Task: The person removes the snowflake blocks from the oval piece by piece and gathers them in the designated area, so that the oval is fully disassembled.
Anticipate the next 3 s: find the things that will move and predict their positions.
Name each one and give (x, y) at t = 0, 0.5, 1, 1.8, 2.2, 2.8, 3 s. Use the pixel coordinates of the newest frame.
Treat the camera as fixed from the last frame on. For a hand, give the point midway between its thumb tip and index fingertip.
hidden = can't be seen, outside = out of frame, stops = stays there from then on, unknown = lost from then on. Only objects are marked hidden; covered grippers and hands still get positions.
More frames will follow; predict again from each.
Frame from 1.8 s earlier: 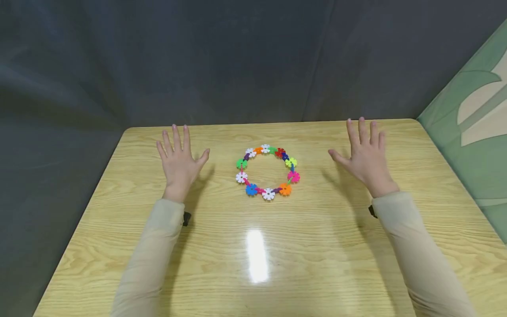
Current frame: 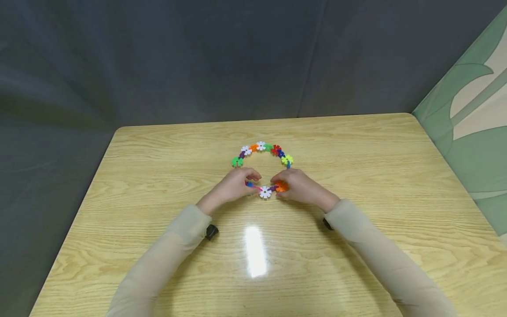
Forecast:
purple snowflake block: (273, 188) (274, 184) (274, 176) (273, 163) (273, 165) (276, 167) (278, 162)
orange snowflake block: (281, 188) (284, 182) (286, 171) (284, 165) (287, 166) (288, 167) (290, 164)
left hand: (267, 185) (270, 186) (271, 181) (271, 166) (271, 166) (271, 169) (271, 165)
right hand: (280, 190) (281, 187) (281, 177) (280, 157) (276, 162) (279, 163) (281, 160)

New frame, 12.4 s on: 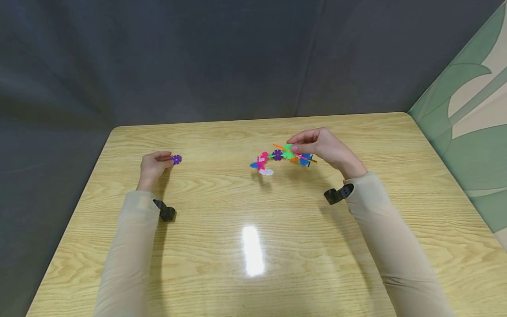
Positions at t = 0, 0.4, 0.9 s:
left hand: (177, 158) (187, 147) (243, 142)

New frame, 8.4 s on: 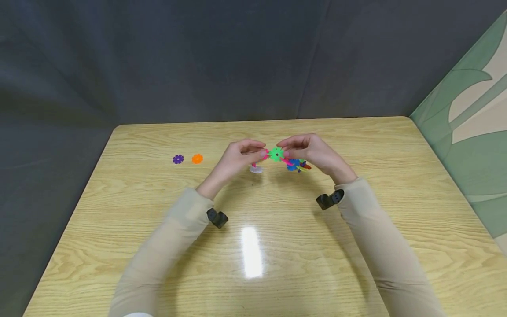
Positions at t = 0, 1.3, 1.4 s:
right hand: (288, 151) (281, 159) (281, 159)

